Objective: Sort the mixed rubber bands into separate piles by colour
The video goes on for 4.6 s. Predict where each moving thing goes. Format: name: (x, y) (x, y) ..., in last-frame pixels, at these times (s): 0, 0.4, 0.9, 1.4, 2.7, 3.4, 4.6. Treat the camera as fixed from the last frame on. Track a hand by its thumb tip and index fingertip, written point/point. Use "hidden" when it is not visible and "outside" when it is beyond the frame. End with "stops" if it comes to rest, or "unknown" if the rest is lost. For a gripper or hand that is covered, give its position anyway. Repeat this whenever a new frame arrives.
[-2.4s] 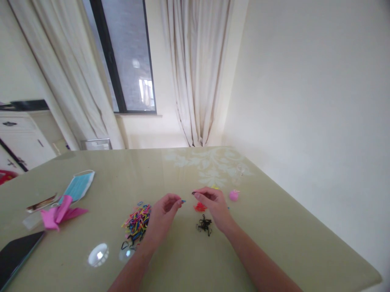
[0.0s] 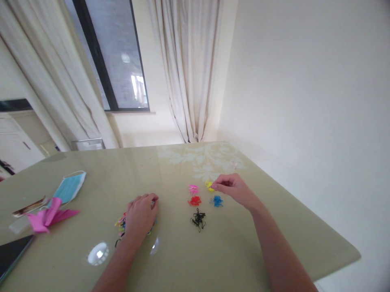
blue rubber band: (210, 187) (217, 198) hidden hidden hidden hidden hidden
red rubber band: hidden (166, 196) (182, 203) (195, 189) hidden hidden hidden
black rubber band: hidden hidden hidden hidden (186, 201) (204, 186) hidden
left hand: (155, 201)/(158, 202) (164, 195)/(165, 197) (183, 202)/(182, 202) (158, 202)/(161, 199) (186, 202)/(186, 204) (158, 203)/(159, 200) (172, 198)/(174, 199)
right hand: (212, 186)/(213, 190) (218, 198)/(222, 201) (183, 204)/(185, 206) (196, 190)/(198, 191) (186, 199)/(190, 203) (206, 187)/(208, 192) (195, 193)/(196, 196)

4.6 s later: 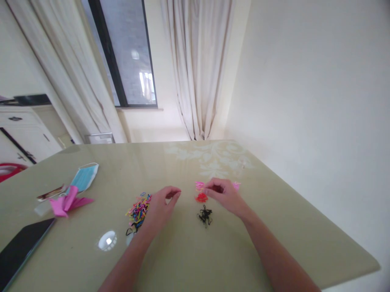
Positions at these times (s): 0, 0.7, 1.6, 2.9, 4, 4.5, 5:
light purple rubber band: (202, 190) (223, 173) hidden hidden hidden hidden hidden
black rubber band: hidden hidden hidden hidden (163, 193) (171, 194) (186, 198)
left hand: (179, 193)/(181, 194) (166, 192)/(167, 195) (179, 192)/(180, 194) (157, 195)/(158, 197) (163, 187)/(163, 192) (172, 188)/(170, 189) (185, 195)/(185, 195)
right hand: (203, 189)/(204, 193) (226, 172)/(225, 175) (221, 178)/(219, 183) (217, 181)/(217, 183) (224, 186)/(221, 189) (191, 198)/(190, 197) (188, 198)/(187, 201)

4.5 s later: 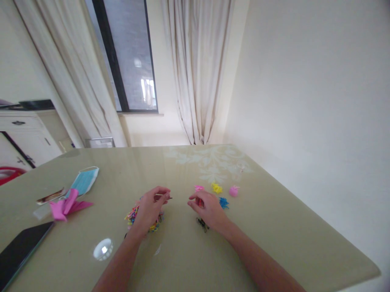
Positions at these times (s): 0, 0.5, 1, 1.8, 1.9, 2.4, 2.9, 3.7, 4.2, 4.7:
black rubber band: (170, 198) (185, 201) (207, 190) hidden hidden hidden hidden hidden hidden hidden
pink rubber band: hidden hidden hidden (185, 198) (192, 204) (200, 209) (200, 177) (199, 188) hidden hidden
pink rubber band: hidden hidden hidden hidden hidden hidden hidden (170, 193) (177, 199) (183, 194)
left hand: (171, 191)/(170, 192) (185, 199)/(184, 199) (172, 195)/(173, 198) (185, 200)/(186, 198) (192, 205)/(192, 203) (197, 208)/(197, 208) (162, 203)/(163, 205) (172, 193)/(170, 192) (177, 194)/(174, 192) (172, 193)/(172, 194)
right hand: (190, 202)/(190, 201) (187, 202)/(186, 205) (209, 185)/(209, 190) (206, 211)/(205, 215) (205, 210)/(202, 210) (204, 208)/(203, 211) (202, 174)/(200, 178) (203, 185)/(200, 189) (178, 200)/(178, 201) (186, 193)/(187, 197)

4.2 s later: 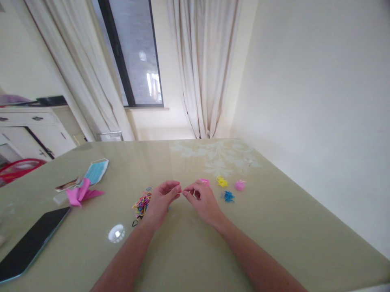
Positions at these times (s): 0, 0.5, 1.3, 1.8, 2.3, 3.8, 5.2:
pink rubber band: (182, 191) (188, 186) (208, 173) (208, 173) (208, 174) hidden hidden
left hand: (182, 187)/(179, 185) (177, 186)/(178, 187) (163, 191)/(162, 192) (163, 187)/(161, 193) (166, 185)/(166, 190) (190, 195)/(190, 196) (170, 189)/(171, 192)
right hand: (183, 192)/(183, 194) (190, 186)/(191, 190) (211, 173)/(210, 176) (210, 173)/(210, 177) (210, 173)/(210, 178) (191, 191)/(192, 196) (205, 187)/(207, 189)

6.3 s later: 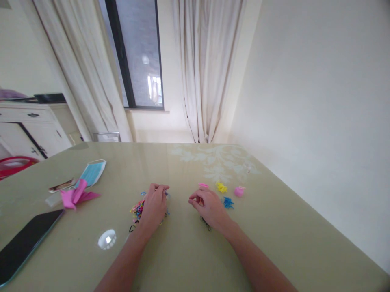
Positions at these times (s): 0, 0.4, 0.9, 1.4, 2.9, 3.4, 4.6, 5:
red rubber band: hidden hidden (179, 190) (188, 195) hidden hidden hidden hidden
blue rubber band: hidden hidden hidden hidden (187, 195) (218, 180) hidden hidden
blue rubber band: hidden hidden hidden hidden hidden hidden (193, 198) (213, 185)
left hand: (163, 190)/(169, 188) (164, 190)/(169, 191) (175, 190)/(179, 191) (187, 195)/(190, 196) (185, 195)/(184, 195) (171, 198)/(171, 196) (194, 199)/(193, 201) (165, 198)/(165, 194)
right hand: (191, 200)/(190, 201) (190, 201)/(190, 201) (188, 198)/(188, 198) (187, 197)/(189, 200) (189, 194)/(188, 194) (221, 179)/(220, 184) (193, 199)/(194, 201) (215, 184)/(214, 187)

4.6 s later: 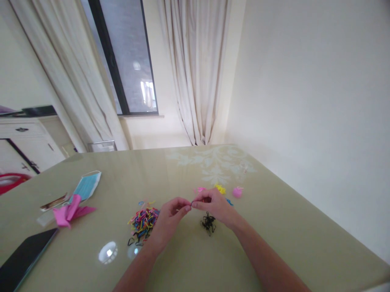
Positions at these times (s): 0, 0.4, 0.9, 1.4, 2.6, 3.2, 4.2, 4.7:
blue rubber band: (191, 204) (210, 189) (224, 197) hidden hidden hidden hidden hidden
black rubber band: hidden hidden hidden hidden (204, 194) (207, 212) hidden hidden
left hand: (192, 206)/(192, 207) (164, 206)/(163, 201) (164, 201)/(165, 202) (180, 199)/(179, 197) (169, 203)/(172, 204) (172, 202)/(172, 200) (173, 201)/(175, 202) (161, 206)/(165, 209)
right hand: (191, 205)/(192, 207) (211, 189)/(211, 191) (226, 196)/(227, 201) (215, 194)/(219, 200) (204, 190)/(205, 196) (207, 208)/(208, 211) (204, 193)/(202, 195) (203, 188)/(202, 191)

